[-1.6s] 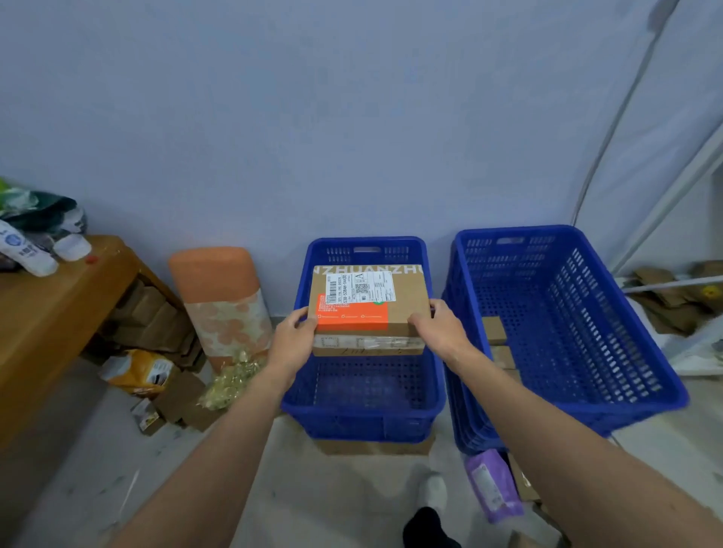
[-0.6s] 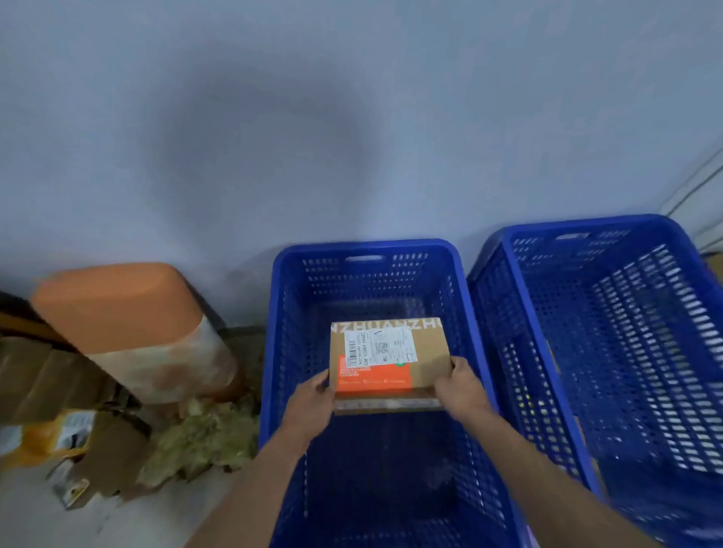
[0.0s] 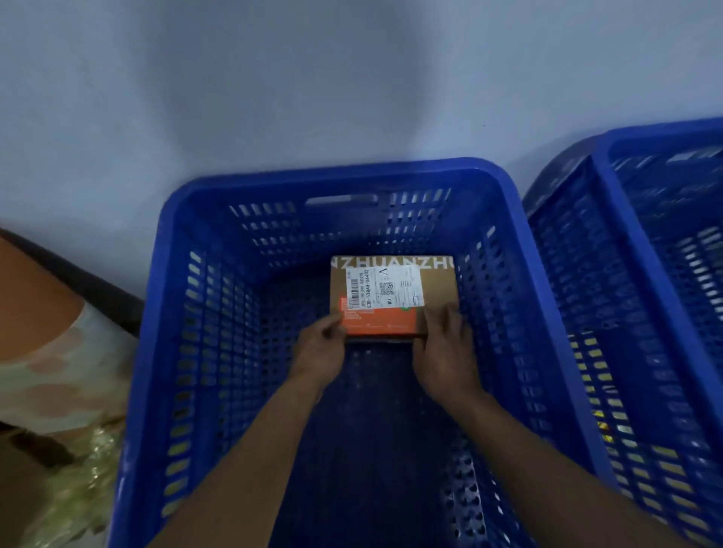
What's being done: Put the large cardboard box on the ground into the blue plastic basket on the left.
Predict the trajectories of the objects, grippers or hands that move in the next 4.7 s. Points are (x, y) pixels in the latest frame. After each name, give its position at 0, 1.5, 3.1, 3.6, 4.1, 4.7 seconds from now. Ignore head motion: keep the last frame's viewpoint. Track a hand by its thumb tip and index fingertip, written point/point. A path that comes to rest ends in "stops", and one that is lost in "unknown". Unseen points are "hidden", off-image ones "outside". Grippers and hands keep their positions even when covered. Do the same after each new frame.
right hand: (420, 336)/(429, 306) outside outside outside outside outside

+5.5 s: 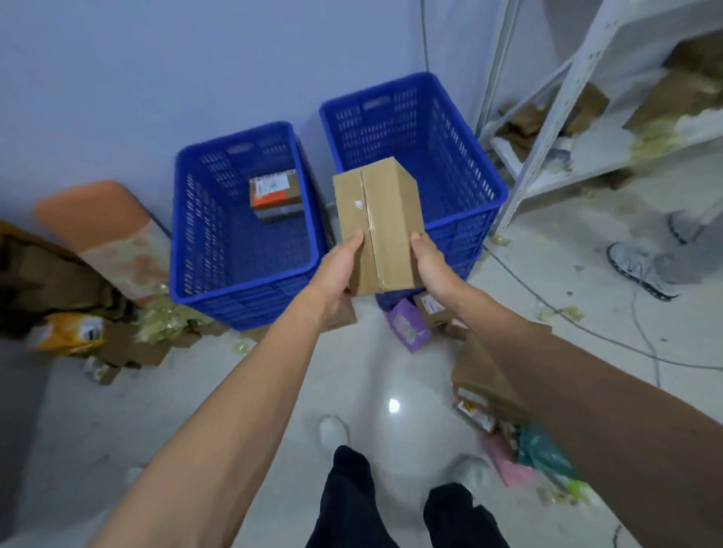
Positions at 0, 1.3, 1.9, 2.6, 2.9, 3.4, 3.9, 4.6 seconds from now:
small plain taped cardboard box: (378, 226) (216, 181) (219, 199) (240, 219) stops
left hand: (362, 232)/(372, 242) (192, 183)/(190, 185) (206, 192)/(204, 199) (235, 236)/(231, 225) (232, 235)/(239, 231) (230, 231)/(234, 227) (232, 210)/(234, 214) (262, 225)/(269, 233)
right hand: (413, 230)/(413, 234) (213, 173)/(244, 164) (227, 209)/(237, 188) (240, 232)/(247, 220) (236, 228)/(245, 222) (235, 225)/(247, 230) (258, 200)/(264, 203) (329, 238)/(333, 242)

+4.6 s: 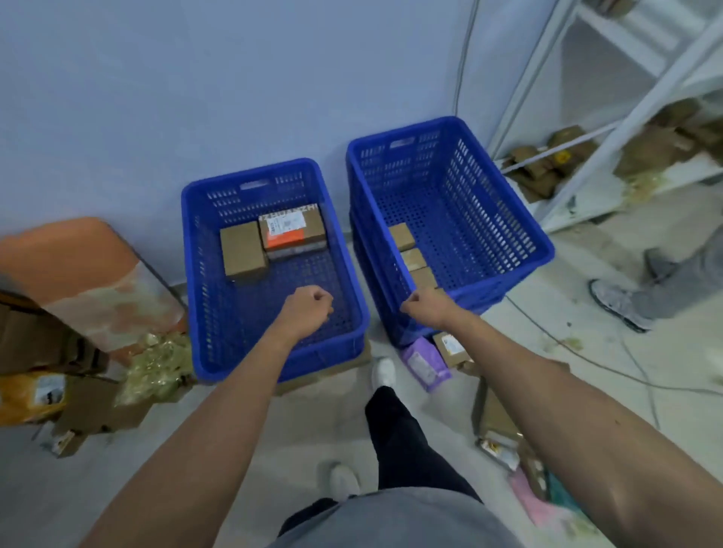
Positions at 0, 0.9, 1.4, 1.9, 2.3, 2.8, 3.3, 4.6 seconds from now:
large cardboard box: (503, 412) (503, 412) (503, 412) (508, 394) (529, 404) (576, 392) (583, 338) (252, 229)
left hand: (327, 295)/(333, 303) (522, 394)/(525, 402) (513, 402)/(519, 409) (499, 386)/(488, 385) (520, 388)/(511, 382) (579, 380)/(563, 371) (573, 355)/(563, 340) (216, 289)/(208, 295)
right hand: (405, 308)/(419, 316) (640, 451)/(636, 463) (605, 450)/(604, 460) (550, 404)/(561, 406) (576, 414)/(582, 418) (662, 415)/(660, 410) (702, 371)/(693, 353) (302, 203)/(282, 173)

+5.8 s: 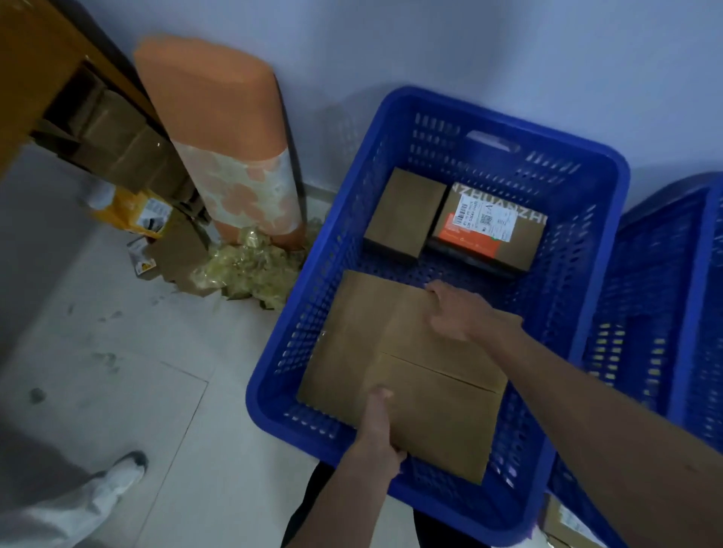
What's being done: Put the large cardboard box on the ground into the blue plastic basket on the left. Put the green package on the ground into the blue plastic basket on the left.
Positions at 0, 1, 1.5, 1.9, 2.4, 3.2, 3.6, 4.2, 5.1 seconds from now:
left hand: (400, 389)/(389, 401) (381, 358)/(360, 364) (395, 380)/(404, 388) (448, 446)/(451, 441) outside outside outside outside outside
right hand: (427, 316)/(423, 291) (448, 357)/(445, 320) (510, 486)/(509, 432) outside outside outside outside outside outside

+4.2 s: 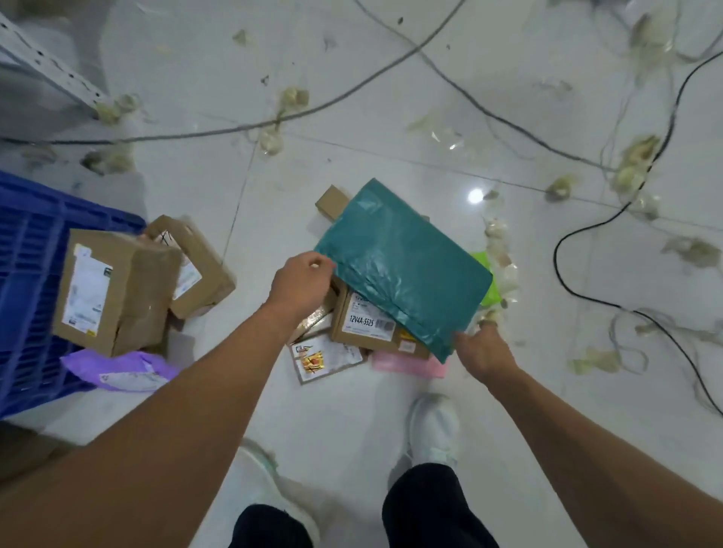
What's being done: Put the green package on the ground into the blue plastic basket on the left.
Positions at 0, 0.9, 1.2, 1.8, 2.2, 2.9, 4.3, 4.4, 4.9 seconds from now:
green plastic package: (404, 268) (424, 259) (463, 289) hidden hidden hidden outside outside outside
left hand: (328, 264)/(337, 269) (333, 215)/(339, 214) (153, 261)/(184, 257) unknown
right hand: (454, 329)/(474, 329) (495, 311)/(496, 299) (666, 355)/(670, 335) unknown

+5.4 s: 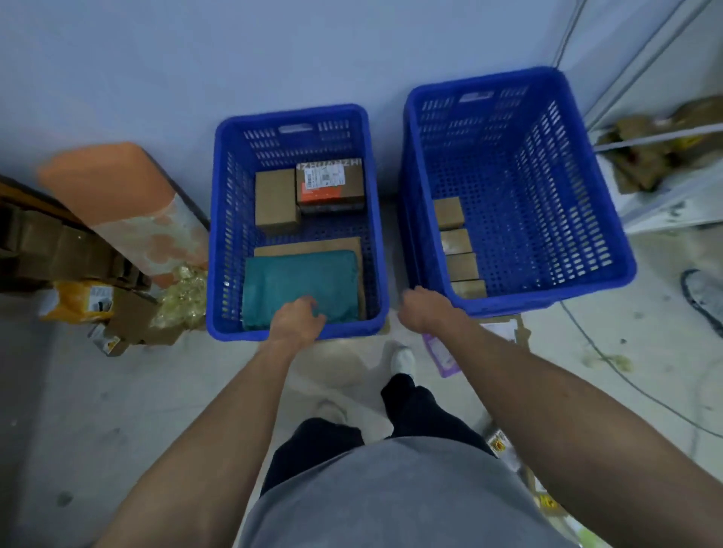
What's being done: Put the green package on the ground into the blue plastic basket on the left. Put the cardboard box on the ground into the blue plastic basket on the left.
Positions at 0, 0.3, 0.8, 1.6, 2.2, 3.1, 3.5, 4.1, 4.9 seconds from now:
flat cardboard box with barcode label: (544, 495) (544, 495) (544, 495) (544, 495) (548, 478) (608, 526) (524, 508) (419, 393) (358, 240)
left hand: (317, 316)/(311, 311) (360, 347)/(357, 341) (449, 465)/(445, 463) (549, 522)/(544, 518) (513, 458)/(511, 456) (521, 504)/(511, 487) (396, 510)/(398, 496) (295, 401)/(306, 396) (295, 254)/(298, 269)
right hand: (404, 310)/(409, 308) (459, 382)/(468, 376) outside outside (535, 500)/(566, 481) outside/(616, 495) outside/(512, 459) (386, 438)/(404, 348) (338, 268)/(344, 211)

